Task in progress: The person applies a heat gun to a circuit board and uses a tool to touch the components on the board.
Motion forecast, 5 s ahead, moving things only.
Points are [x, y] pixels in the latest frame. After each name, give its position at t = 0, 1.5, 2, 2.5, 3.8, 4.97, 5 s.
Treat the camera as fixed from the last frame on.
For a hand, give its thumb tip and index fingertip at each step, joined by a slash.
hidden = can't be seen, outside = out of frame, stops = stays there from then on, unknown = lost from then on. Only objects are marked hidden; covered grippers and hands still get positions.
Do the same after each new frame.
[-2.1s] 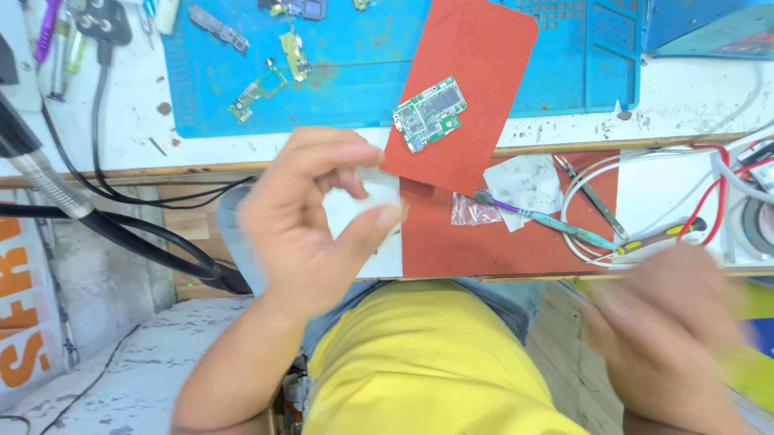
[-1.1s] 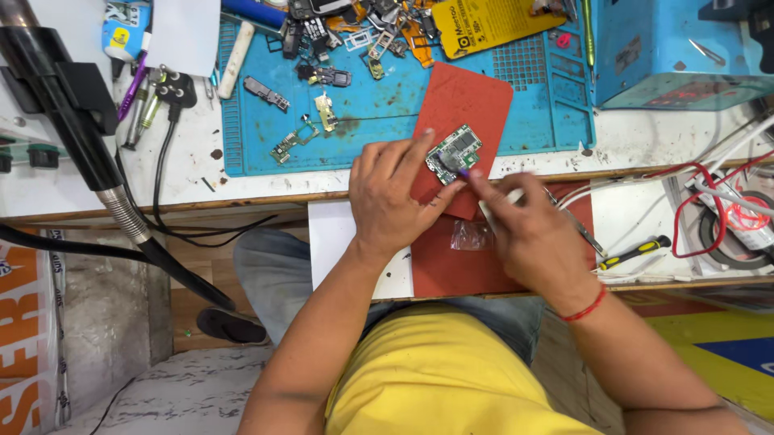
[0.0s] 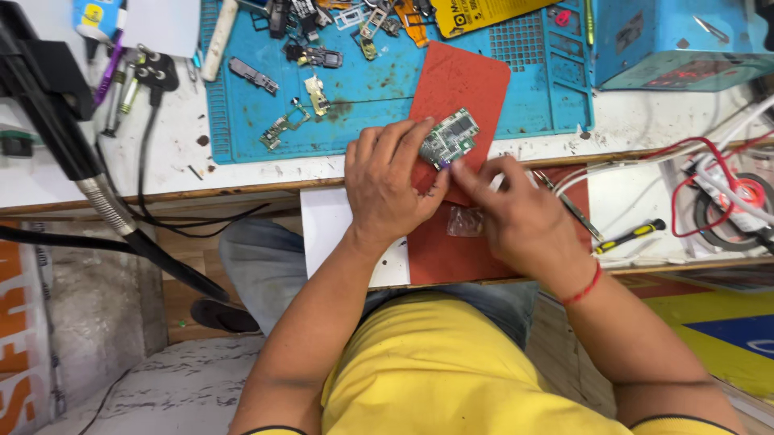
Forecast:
purple and teal toothbrush: [449, 166] [472, 134] [447, 161] [449, 156] [480, 125] [470, 125] [456, 146]
left hand: [447, 167]/[430, 118] [444, 166]/[420, 128] [445, 159]/[422, 119] [447, 166]/[418, 115] [448, 166]/[415, 127] stops
right hand: [499, 202]/[463, 161] [499, 198]/[467, 153] [491, 197]/[456, 158] [499, 180]/[463, 144] [492, 180]/[476, 137] [506, 179]/[471, 139] [506, 181]/[468, 144]

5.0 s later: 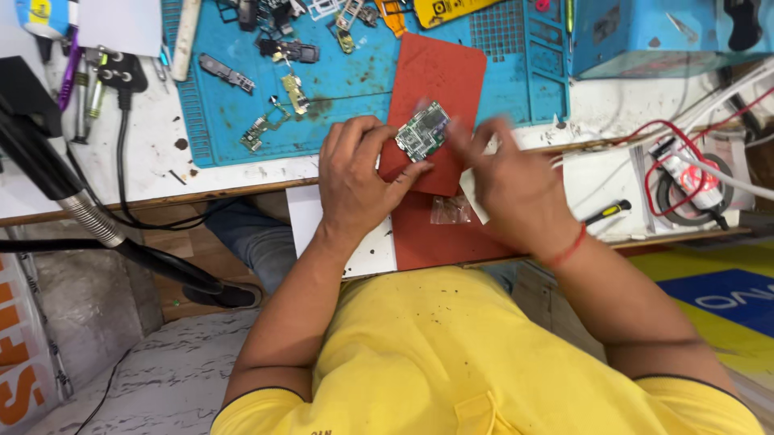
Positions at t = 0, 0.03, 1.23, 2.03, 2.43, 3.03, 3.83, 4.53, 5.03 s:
purple and teal toothbrush: [444, 124] [431, 145] [432, 142] [445, 130] [456, 113] [430, 161] [436, 126] [430, 148] [446, 124]
left hand: [427, 164]/[395, 130] [425, 163]/[394, 129] [418, 164]/[389, 129] [426, 165]/[394, 129] [430, 161]/[399, 132] [432, 156]/[402, 120] [434, 162]/[402, 121] [427, 162]/[408, 115] [426, 162]/[400, 121]
right hand: [482, 174]/[447, 136] [482, 176]/[444, 142] [472, 168]/[444, 129] [478, 186]/[444, 143] [488, 165]/[458, 127] [484, 189]/[453, 138] [472, 171]/[440, 125] [468, 196]/[445, 142] [479, 168]/[451, 120]

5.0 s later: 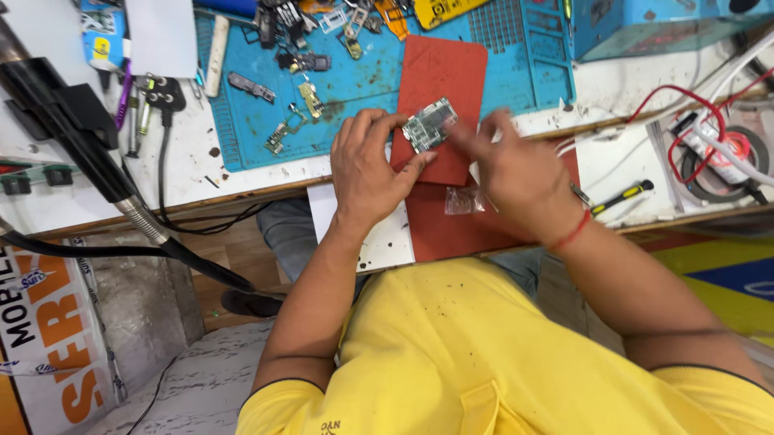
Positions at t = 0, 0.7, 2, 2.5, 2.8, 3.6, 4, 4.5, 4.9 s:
purple and teal toothbrush: [446, 124] [444, 112] [433, 147] [442, 134] [449, 114] [432, 151] [452, 107] [449, 130] [440, 134]
right hand: [481, 164]/[451, 120] [482, 157]/[447, 123] [479, 167]/[445, 133] [483, 162]/[449, 128] [485, 161]/[452, 123] [482, 175]/[442, 142] [488, 160]/[451, 124] [487, 181]/[450, 142] [483, 162]/[445, 128]

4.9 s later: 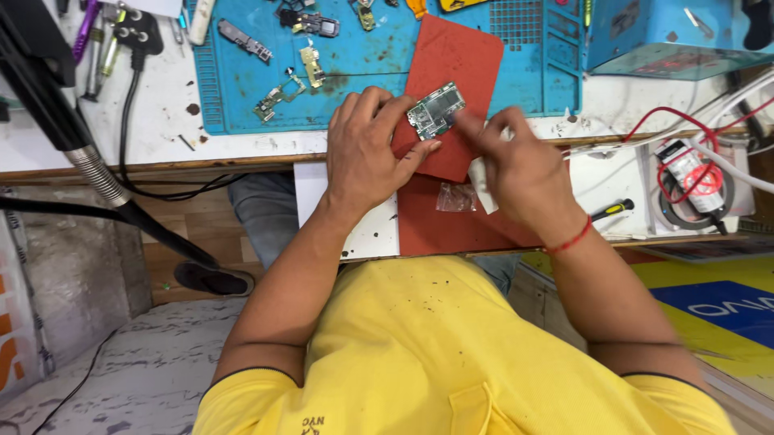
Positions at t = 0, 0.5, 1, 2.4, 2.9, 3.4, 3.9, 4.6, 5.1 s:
purple and teal toothbrush: [451, 115] [463, 82] [454, 77] [449, 100] [437, 133] [447, 107] [453, 126] [430, 133] [443, 121]
left hand: [436, 145]/[413, 101] [436, 139]/[409, 98] [438, 138]/[408, 101] [505, 294]/[473, 229] [514, 306]/[490, 224] [545, 360]/[553, 278] [432, 144]/[409, 96] [426, 142]/[405, 101] [429, 143]/[407, 104]
right hand: [491, 151]/[459, 109] [490, 136]/[458, 94] [498, 137]/[460, 96] [481, 139]/[455, 98] [467, 168]/[444, 135] [479, 149]/[454, 107] [481, 171]/[460, 127] [478, 187]/[442, 134] [484, 166]/[452, 123]

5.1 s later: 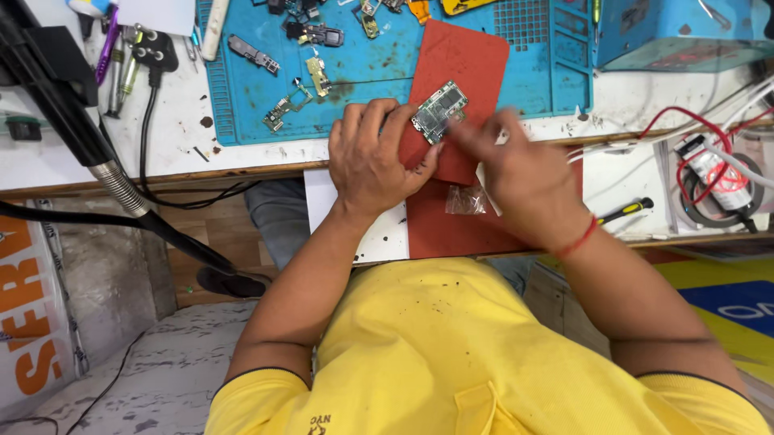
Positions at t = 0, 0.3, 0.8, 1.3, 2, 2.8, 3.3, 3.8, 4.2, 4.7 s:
purple and teal toothbrush: [446, 123] [458, 93] [460, 99] [459, 104] [449, 112] [449, 137] [449, 124] [453, 98] [446, 132] [451, 115]
right hand: [490, 165]/[455, 125] [498, 127]/[466, 84] [505, 137]/[467, 98] [497, 145]/[466, 98] [502, 152]/[456, 117] [490, 174]/[457, 139] [493, 169]/[456, 124] [494, 134]/[462, 95] [489, 168]/[457, 135] [501, 151]/[457, 115]

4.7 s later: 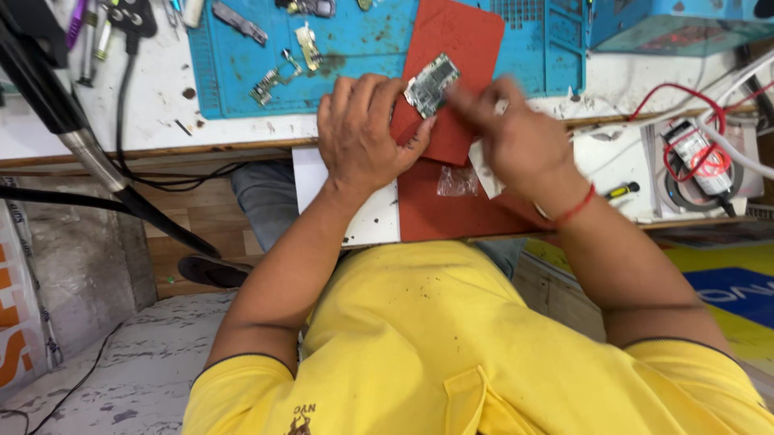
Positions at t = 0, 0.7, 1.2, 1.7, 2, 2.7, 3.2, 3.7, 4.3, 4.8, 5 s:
purple and teal toothbrush: [445, 93] [450, 92] [450, 87] [448, 79] [442, 82] [449, 79] [452, 69] [453, 75] [452, 80] [460, 67] [453, 65]
right hand: [494, 131]/[451, 93] [492, 122]/[453, 89] [490, 118]/[457, 85] [488, 111]/[455, 77] [492, 121]/[452, 82] [487, 121]/[460, 74] [487, 106]/[459, 62] [490, 116]/[458, 71] [500, 119]/[458, 79] [494, 101]/[465, 62] [491, 100]/[461, 56]

